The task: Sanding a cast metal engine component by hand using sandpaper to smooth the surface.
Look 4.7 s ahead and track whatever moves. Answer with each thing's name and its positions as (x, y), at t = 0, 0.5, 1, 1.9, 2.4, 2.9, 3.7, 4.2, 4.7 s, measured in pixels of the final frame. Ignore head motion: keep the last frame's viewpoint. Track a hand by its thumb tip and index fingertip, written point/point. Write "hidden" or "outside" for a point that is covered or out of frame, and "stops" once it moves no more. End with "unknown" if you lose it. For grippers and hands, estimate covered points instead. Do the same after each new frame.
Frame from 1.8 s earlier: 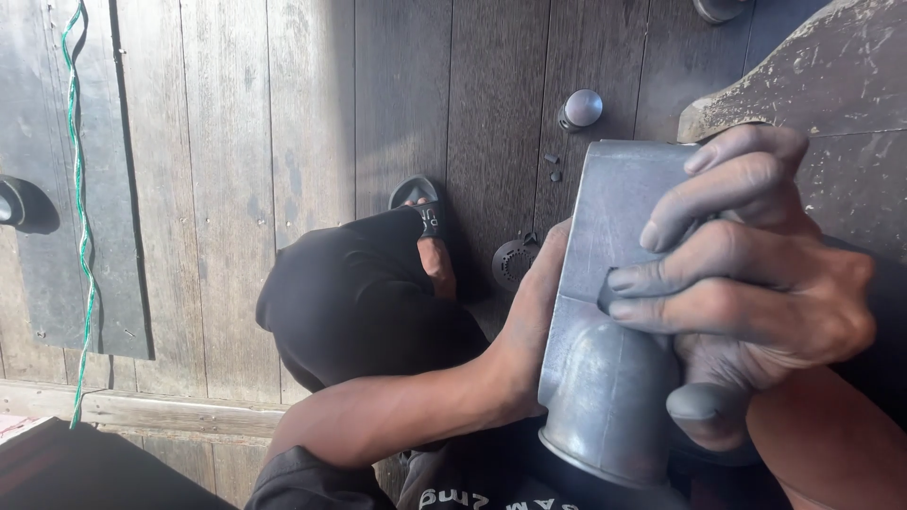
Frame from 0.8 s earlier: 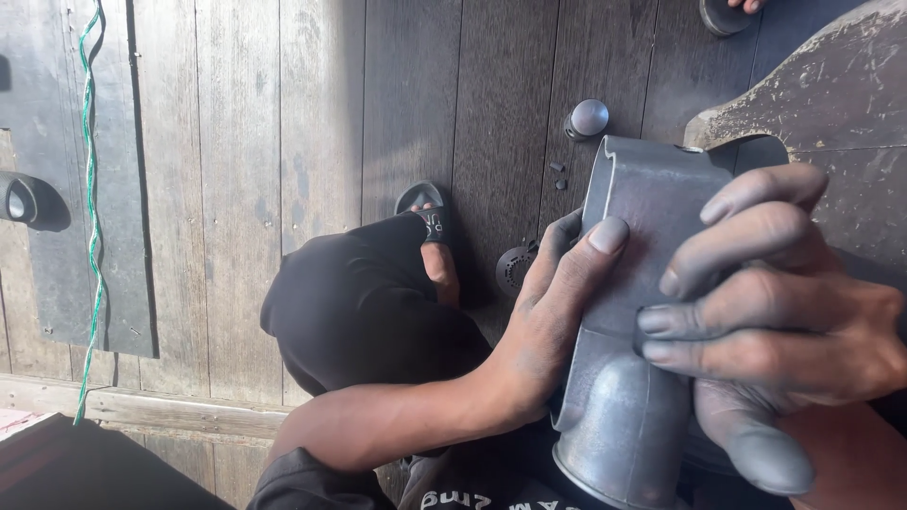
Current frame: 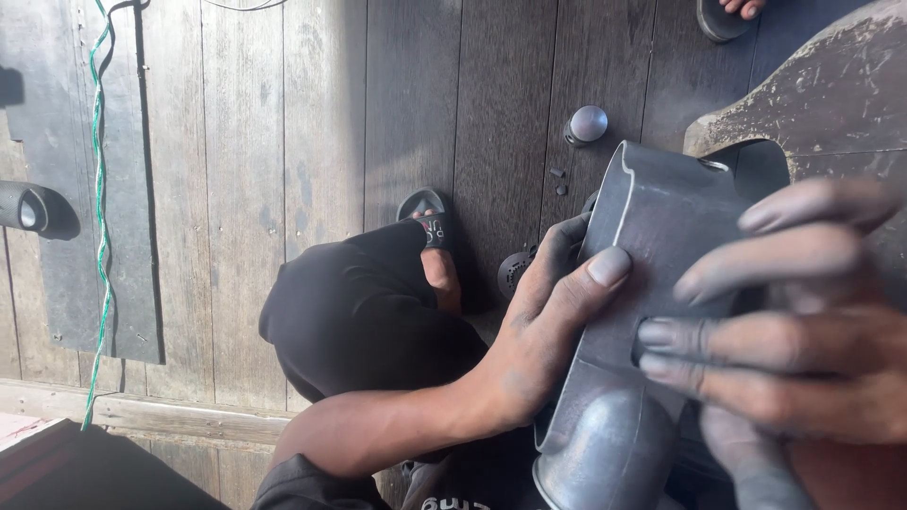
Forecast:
gray cast metal engine housing: (641, 315) (651, 316) (672, 304) (713, 309) (697, 325) (698, 315) (652, 283) (643, 284) (622, 274)
small dark piece of sandpaper: (641, 344) (704, 266) (739, 319) hidden hidden hidden (828, 203) (851, 177) (769, 240)
left hand: (602, 259)/(621, 219) (612, 294)/(627, 214) (666, 403)/(646, 218) (676, 446)/(666, 220) (663, 437)/(663, 227) (656, 431)/(662, 226) (633, 395)/(618, 204) (618, 389)/(600, 208) (615, 373)/(574, 199)
right hand: (696, 408)/(659, 358) (898, 470)/(708, 299) (729, 359)/(754, 338) (741, 480)/(723, 167) (723, 395)/(699, 216) (729, 214)/(705, 201) (703, 236)/(786, 225) (723, 221)/(786, 217) (678, 266)/(736, 257)

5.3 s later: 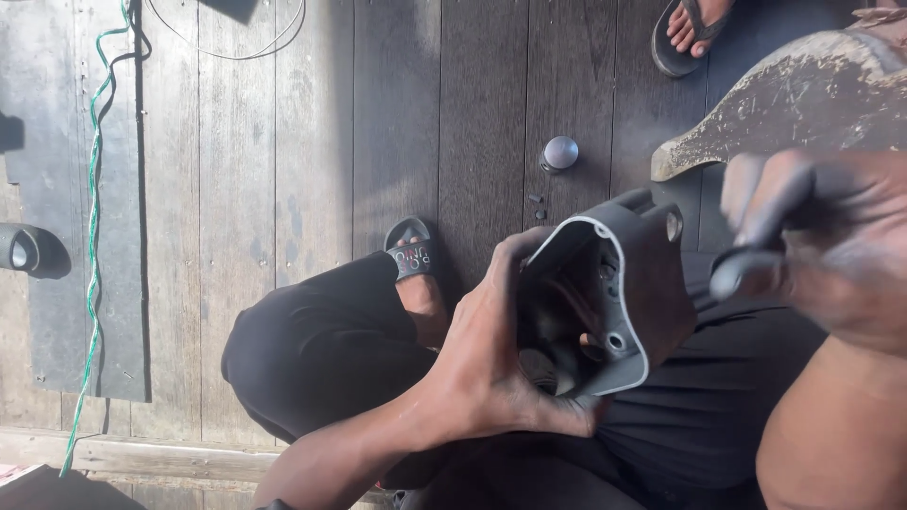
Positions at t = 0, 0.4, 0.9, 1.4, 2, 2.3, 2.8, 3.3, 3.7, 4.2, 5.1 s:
gray cast metal engine housing: (598, 300) (604, 330) (607, 334) (609, 345) (604, 323) (603, 313) (596, 315) (585, 335) (577, 344) (561, 329) (568, 342)
small dark piece of sandpaper: (737, 261) hidden hidden hidden (690, 249) (737, 217) (746, 206) (697, 207) (619, 234) (618, 221) (604, 233)
left hand: (589, 406)/(557, 236) (587, 423)/(568, 257) (592, 433)/(576, 259) (590, 438)/(579, 267) (581, 426)/(580, 252) (577, 423)/(575, 247) (566, 420)/(569, 248) (570, 374)/(573, 257) (574, 356)/(574, 273) (553, 332)/(554, 258) (558, 363)/(555, 271)
right hand: (719, 283)/(756, 254) (625, 301)/(612, 205) (649, 339)/(603, 241) (667, 372)/(609, 251) (679, 289)/(681, 225) (765, 218)/(786, 166) (752, 204)/(717, 176) (675, 223)/(665, 157) (653, 249)/(632, 227) (668, 313)/(615, 232) (675, 348)/(620, 257)

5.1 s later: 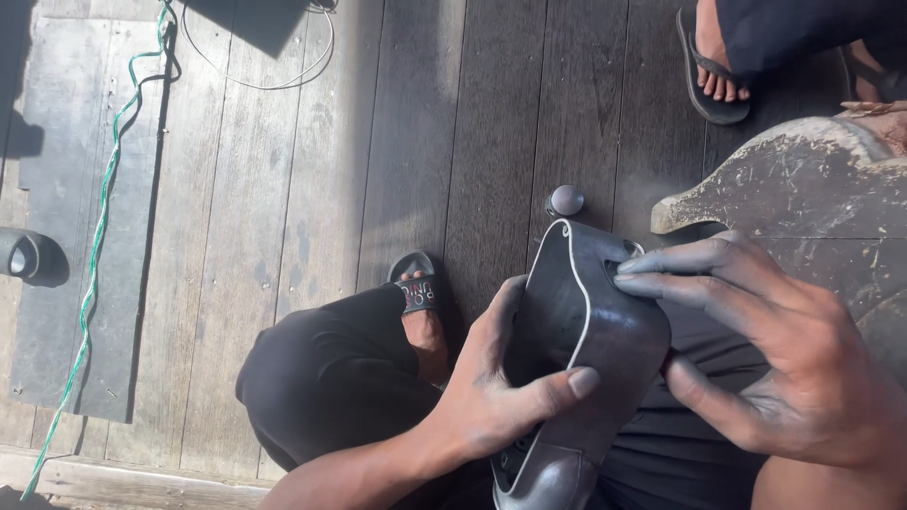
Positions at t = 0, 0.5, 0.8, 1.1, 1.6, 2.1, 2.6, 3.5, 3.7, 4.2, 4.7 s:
gray cast metal engine housing: (584, 361) (583, 370) (573, 374) (572, 390) (579, 398) (591, 399) (564, 370) (549, 356) (545, 354) (528, 350) (572, 348)
small dark piece of sandpaper: (616, 266) (585, 258) (601, 272) (599, 290) (594, 276) (635, 304) (614, 256) (586, 351) (599, 299) (559, 300) (638, 249)
left hand: (577, 378)/(570, 298) (568, 395)/(572, 296) (561, 384)/(565, 298) (561, 407)/(564, 300) (576, 414)/(586, 327) (574, 408)/(596, 333) (535, 339)/(568, 284) (483, 286)/(565, 276) (473, 278)/(542, 270) (457, 293)/(531, 252) (539, 353)/(555, 252)
right hand: (678, 374)/(632, 287) (653, 426)/(611, 280) (651, 405)/(617, 289) (657, 424)/(615, 319) (636, 418)/(619, 314) (637, 440)/(663, 341) (619, 392)/(652, 280) (600, 452)/(640, 365) (581, 462)/(628, 325) outside/(687, 317) (644, 430)/(678, 269)

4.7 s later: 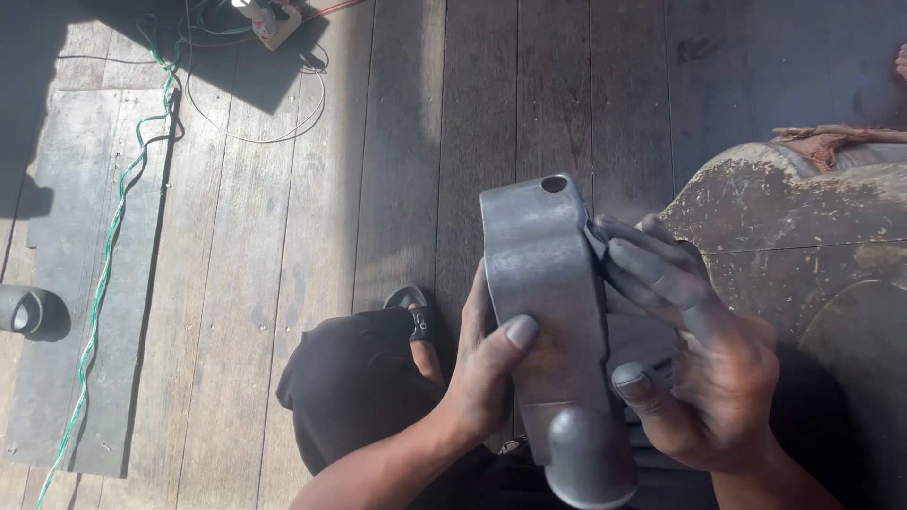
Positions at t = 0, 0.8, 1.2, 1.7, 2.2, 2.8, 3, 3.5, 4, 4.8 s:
gray cast metal engine housing: (556, 333) (560, 264) (617, 258) (511, 266) (483, 246) (517, 253) (508, 253) (494, 255) (484, 265) (467, 270)
small dark piece of sandpaper: (597, 238) hidden hidden (577, 267) (564, 268) (622, 302) (626, 303) (611, 289) (614, 285) (621, 284)
left hand: (528, 333)/(536, 258) (575, 305)/(569, 240) (588, 325)/(471, 199) (454, 250)/(541, 236) (456, 280)/(502, 251) (510, 340)/(533, 278) (505, 343)/(525, 274) (482, 341)/(504, 281) (488, 369)/(494, 306) (469, 371)/(486, 325)
right hand: (615, 378)/(628, 253) (590, 340)/(623, 240) (633, 321)/(714, 246) (545, 335)/(587, 281) (588, 360)/(571, 284) (625, 328)/(637, 292) (631, 320)/(641, 307) (620, 310)/(624, 298) (618, 307)/(619, 291) (627, 303)/(634, 291)

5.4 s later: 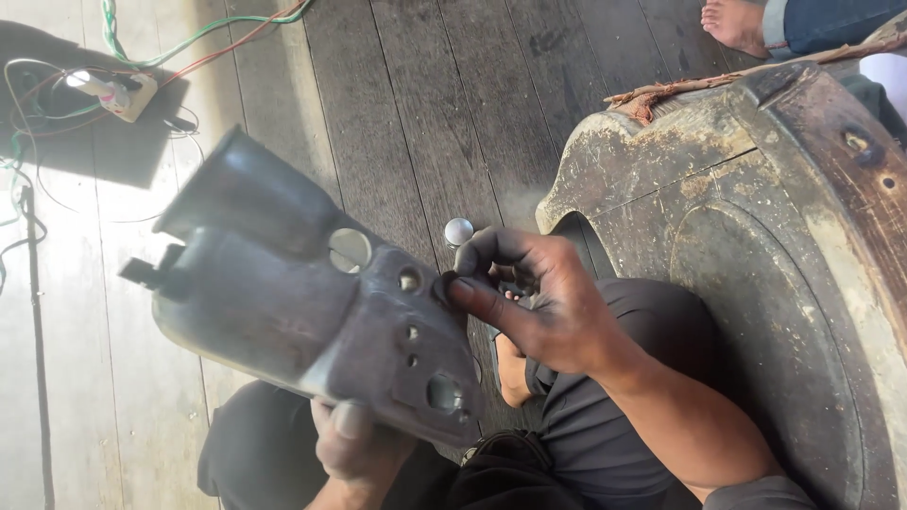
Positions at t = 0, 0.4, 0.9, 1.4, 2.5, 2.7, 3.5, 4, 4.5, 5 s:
gray cast metal engine housing: (312, 297) (324, 298) (341, 299) (348, 301) (342, 296) (348, 293) (341, 286) (329, 288) (314, 291) (309, 285)
small dark piece of sandpaper: (446, 289) (450, 275) (446, 274) (441, 270) (443, 276) (439, 276) (434, 269) (431, 270) (428, 277) (430, 280)
right hand: (458, 297)/(462, 285) (454, 291)/(458, 283) (453, 292)/(453, 285) (450, 290)/(448, 273) (448, 295)/(450, 282) (444, 294)/(447, 282) (439, 289)/(442, 275) (438, 287)/(440, 268) (439, 288)/(442, 278) (443, 292)/(448, 282)

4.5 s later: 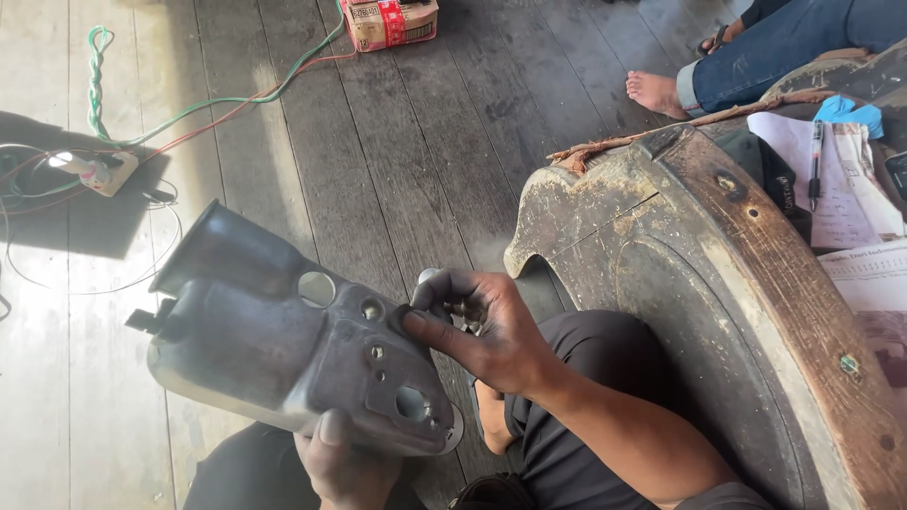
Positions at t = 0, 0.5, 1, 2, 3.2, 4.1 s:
gray cast metal engine housing: (298, 340) (292, 336) (300, 337) (307, 337) (317, 325) (326, 331)
small dark piece of sandpaper: (401, 320) (403, 323) (401, 320) (406, 313) (406, 309) (408, 300)
left hand: (343, 426)/(338, 359) (353, 422)/(342, 371) (343, 417)/(347, 353) (345, 420)/(347, 354) (359, 410)/(355, 350) (360, 414)/(355, 355)

